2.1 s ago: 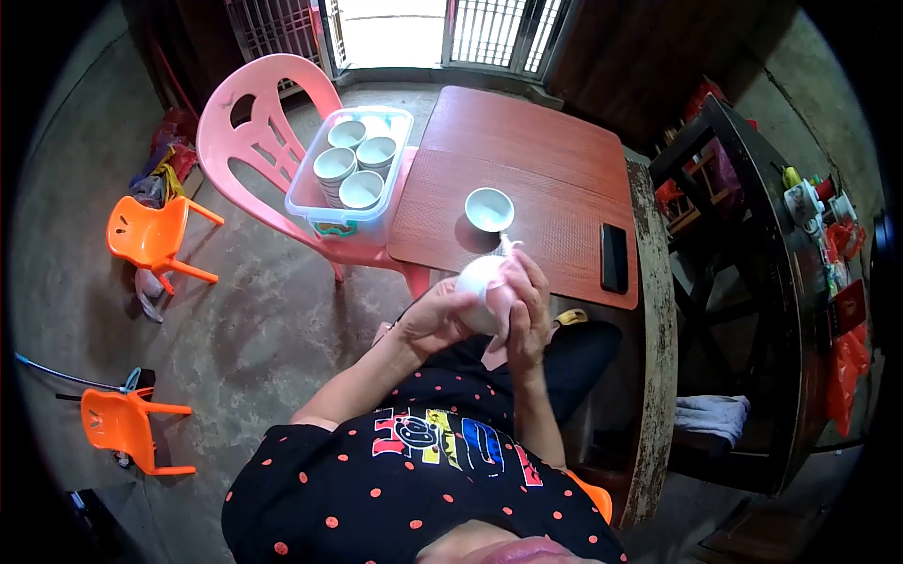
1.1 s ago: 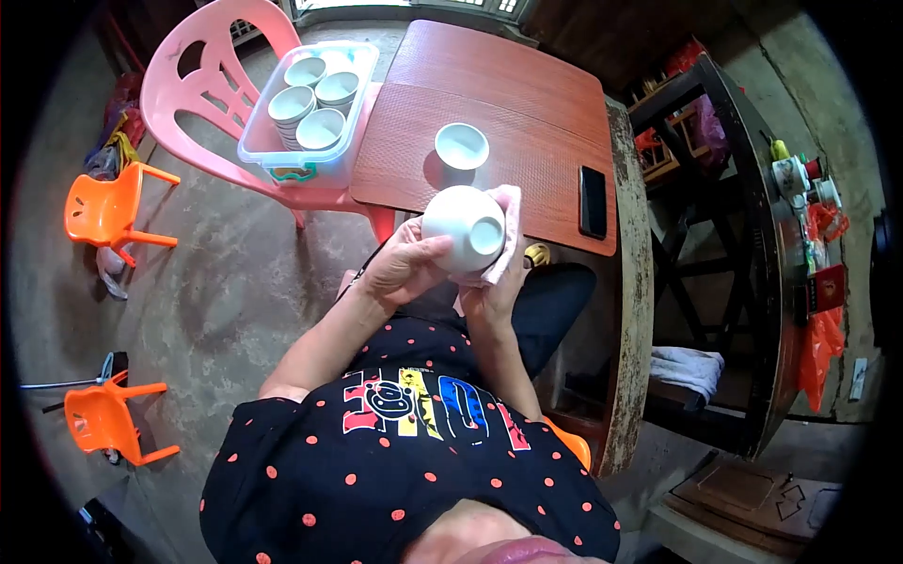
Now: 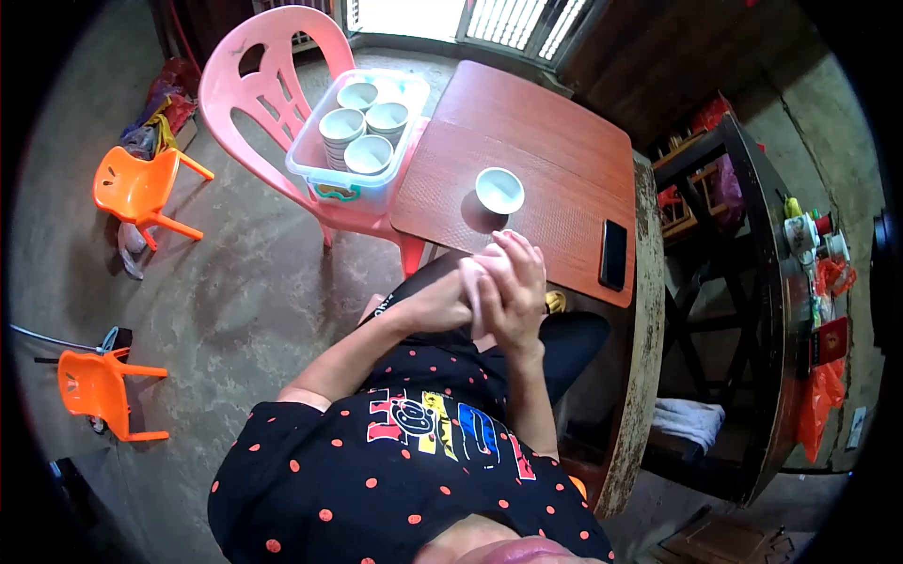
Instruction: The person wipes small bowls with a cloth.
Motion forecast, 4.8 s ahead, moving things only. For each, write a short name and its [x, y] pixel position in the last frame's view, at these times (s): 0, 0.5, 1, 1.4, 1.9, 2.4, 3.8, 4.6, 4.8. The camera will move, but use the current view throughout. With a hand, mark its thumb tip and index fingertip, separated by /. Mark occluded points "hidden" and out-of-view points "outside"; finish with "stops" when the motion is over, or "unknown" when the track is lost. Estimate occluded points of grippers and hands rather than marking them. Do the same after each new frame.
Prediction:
small white bowl: hidden hidden [489, 303] [503, 288] [499, 271] [498, 286] [498, 268] [470, 268] [470, 270]
pink cloth: [483, 289] [482, 287] [506, 296] [524, 276] [526, 258] [521, 277] [529, 279] [471, 285] [456, 304]
left hand: [498, 307]/[508, 289] [500, 322]/[512, 308] [497, 308]/[514, 294] [497, 313]/[516, 296] [489, 270]/[507, 261] [492, 285]/[506, 275] [470, 241]/[486, 231] [470, 234]/[486, 250] [463, 233]/[477, 246]
right hand: [488, 276]/[486, 256] [496, 286]/[486, 264] [510, 273]/[500, 261] [495, 284]/[519, 244] [517, 266]/[519, 228] [529, 251]/[511, 234] [555, 272]/[533, 265] [447, 319]/[474, 278] [460, 316]/[448, 295]

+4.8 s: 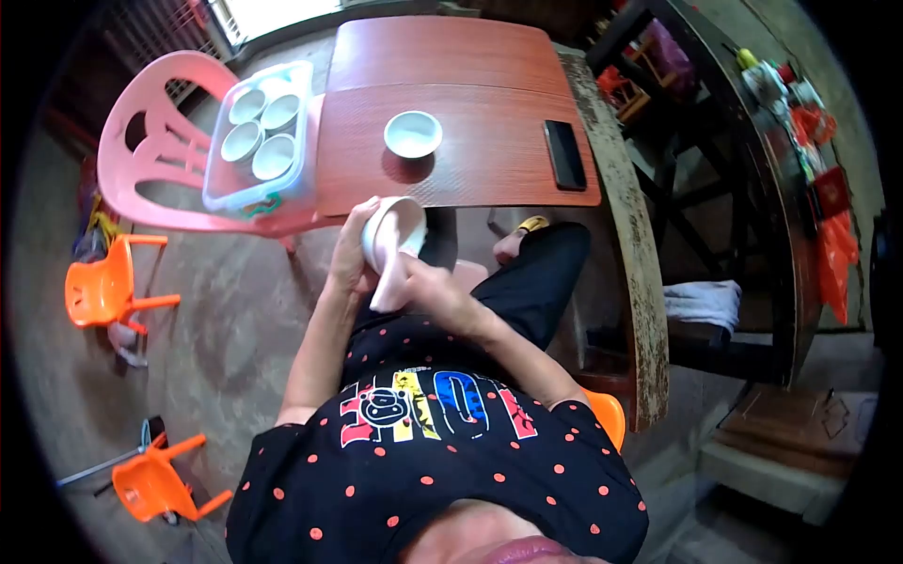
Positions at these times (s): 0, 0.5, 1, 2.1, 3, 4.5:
pink cloth: [391, 274] [410, 237] [412, 240] [401, 264] [369, 276] [381, 274]
left hand: [369, 199]/[392, 205] [395, 217]/[397, 194] [396, 217]/[398, 193] [392, 213]/[411, 197] [373, 203]/[395, 204] [368, 197]/[395, 201]
right hand: [397, 286]/[383, 266] [421, 231]/[400, 240] [414, 247]/[398, 247] [394, 292]/[390, 272] [382, 294]/[382, 258] [394, 281]/[383, 267]

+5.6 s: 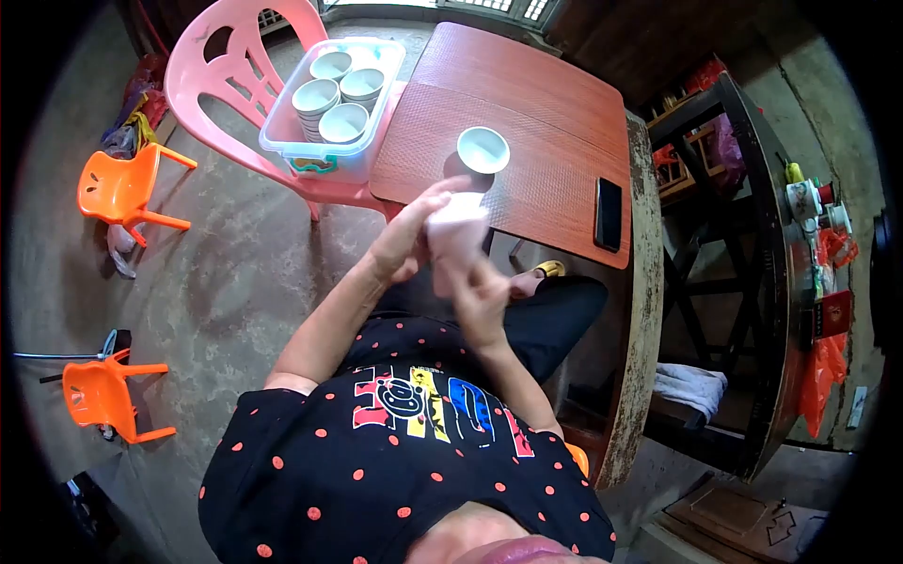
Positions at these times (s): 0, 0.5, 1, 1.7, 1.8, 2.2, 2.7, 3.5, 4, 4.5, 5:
small white bowl: [454, 216] [442, 233] [440, 229] [478, 223] [481, 226] [485, 224] [491, 225] [486, 260] [487, 225] [514, 260] [445, 155]
pink cloth: [456, 244] [430, 268] [423, 270] [493, 249] [504, 245] [502, 248] [514, 250] [523, 251] [536, 234] [535, 242] [506, 263]
left hand: [444, 192]/[472, 188] [439, 196]/[462, 213] [433, 189]/[455, 207] [466, 234]/[484, 202] [471, 269]/[488, 195] [478, 249]/[482, 206] [483, 256]/[489, 205] [475, 254]/[485, 222] [476, 245]/[491, 225] [500, 287]/[512, 277] [438, 200]/[455, 183]
right hand: [445, 266]/[445, 255] [444, 268]/[444, 241] [426, 276]/[430, 256] [474, 270]/[470, 256] [497, 256]/[486, 240] [488, 264]/[483, 250] [505, 263]/[494, 247] [537, 251]/[512, 245] [516, 274]/[526, 238] [536, 233]/[505, 215] [527, 262]/[501, 234]

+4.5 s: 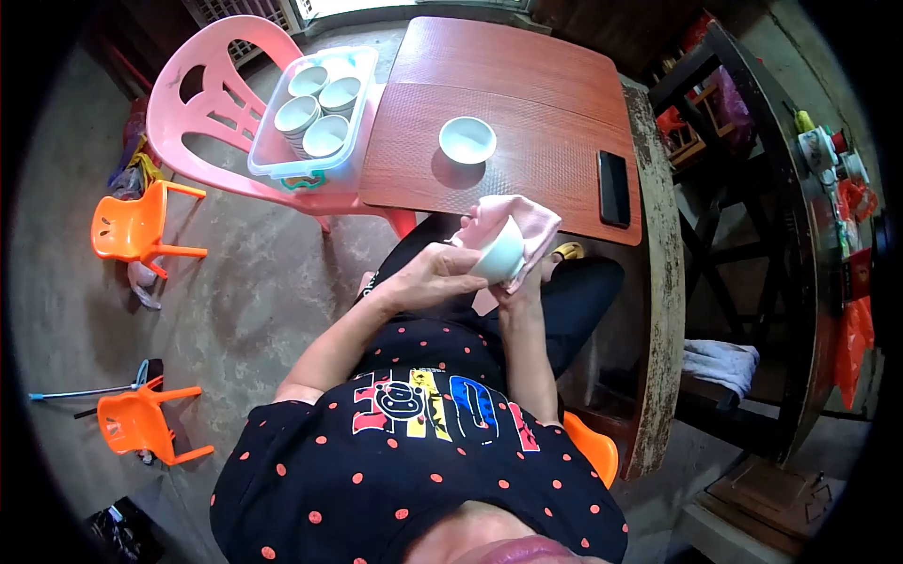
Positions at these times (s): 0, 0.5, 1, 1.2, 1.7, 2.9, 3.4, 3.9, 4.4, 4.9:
small white bowl: [498, 252] [415, 152] [323, 120] [327, 126] [327, 129] stops
small white bowl: [467, 141] [467, 141] [467, 141] [467, 141] [467, 141] [497, 258] [503, 265] [479, 257] [487, 254] [482, 260]
pink cloth: [525, 230] [502, 254] [513, 245] [514, 244] [517, 245] [532, 241] [543, 248] [512, 264] [514, 254] [515, 255]
left hand: [486, 283]/[500, 271] [418, 199]/[432, 180] [321, 147]/[324, 141] [321, 148]/[324, 143] [328, 156]/[326, 153] [499, 286]/[506, 273] [491, 305]/[499, 287] [468, 279]/[488, 251] [480, 300]/[489, 278] [472, 296]/[479, 279]
right hand: [524, 220]/[490, 205] [522, 251]/[494, 225] [535, 238]/[510, 219] [539, 238]/[513, 217] [543, 238]/[515, 215] [503, 237]/[501, 237] [512, 236]/[498, 236] [531, 254]/[509, 226] [519, 216]/[498, 196] [516, 213]/[495, 211]

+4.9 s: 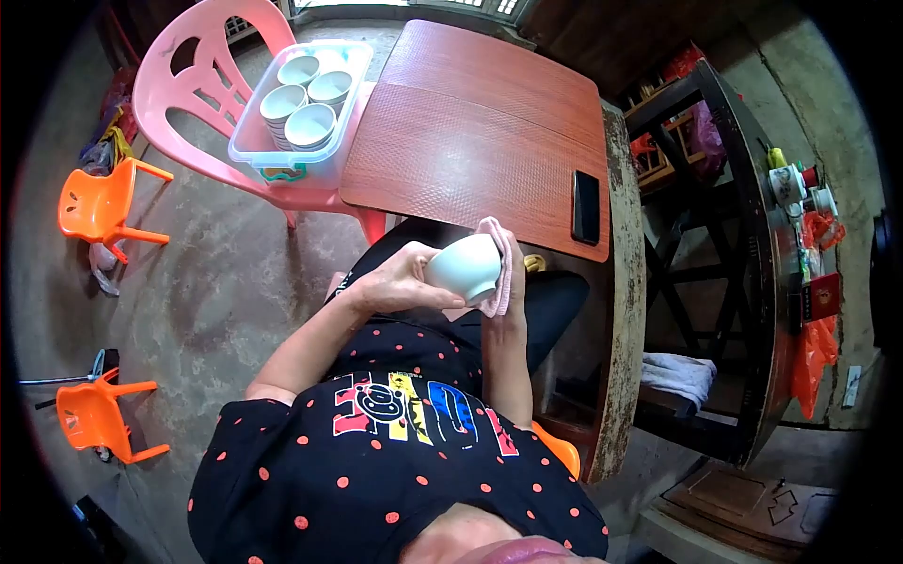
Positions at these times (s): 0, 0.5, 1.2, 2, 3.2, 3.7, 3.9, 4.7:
small white bowl: [464, 268] [446, 247] [457, 264] [457, 265] [459, 252] [457, 270] [445, 268] [445, 239]
pink cloth: [498, 265] [483, 263] [486, 238] [495, 256] [494, 235] [488, 242] [470, 235] [474, 255]
left hand: [461, 303]/[467, 287] [423, 253]/[451, 225] [453, 308]/[463, 285] [448, 291]/[461, 271] [451, 284]/[459, 265] [453, 304]/[459, 281] [453, 299]/[458, 271] [403, 228]/[436, 216]
right hand: [502, 225]/[482, 222] [500, 252]/[493, 214] [483, 216]/[465, 227] [499, 219]/[477, 226] [503, 212]/[479, 218] [490, 218]/[473, 236] [473, 221]/[462, 231] [465, 268]/[465, 238]

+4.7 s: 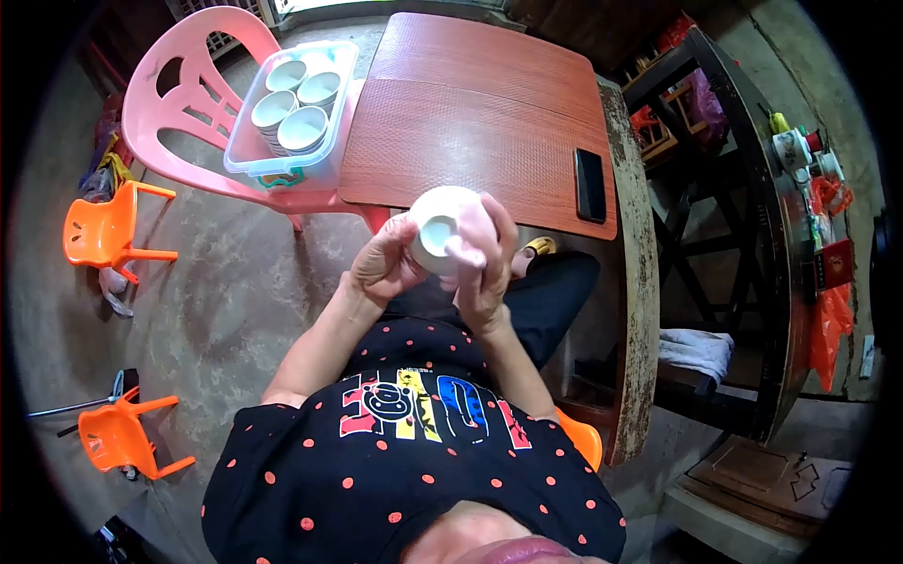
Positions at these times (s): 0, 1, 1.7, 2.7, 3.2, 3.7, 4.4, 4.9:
small white bowl: [444, 230] [462, 245] [438, 249] [438, 259] [444, 259] [441, 263] [431, 217] [440, 227]
pink cloth: [473, 244] [495, 217] [451, 228] [437, 235] [442, 219] [427, 223] [446, 252] [480, 237]
left hand: [401, 222]/[434, 207] [454, 289]/[463, 263] [417, 247]/[446, 209] [460, 282]/[463, 257] [453, 283]/[461, 253] [446, 271]/[456, 231] [379, 207]/[428, 194] [430, 249]/[447, 214]
right hand: [465, 257]/[462, 227] [496, 196]/[472, 207] [464, 224]/[441, 214] [441, 232]/[433, 222] [446, 211]/[441, 220] [439, 229]/[435, 206] [430, 270]/[441, 234] [492, 215]/[474, 192]

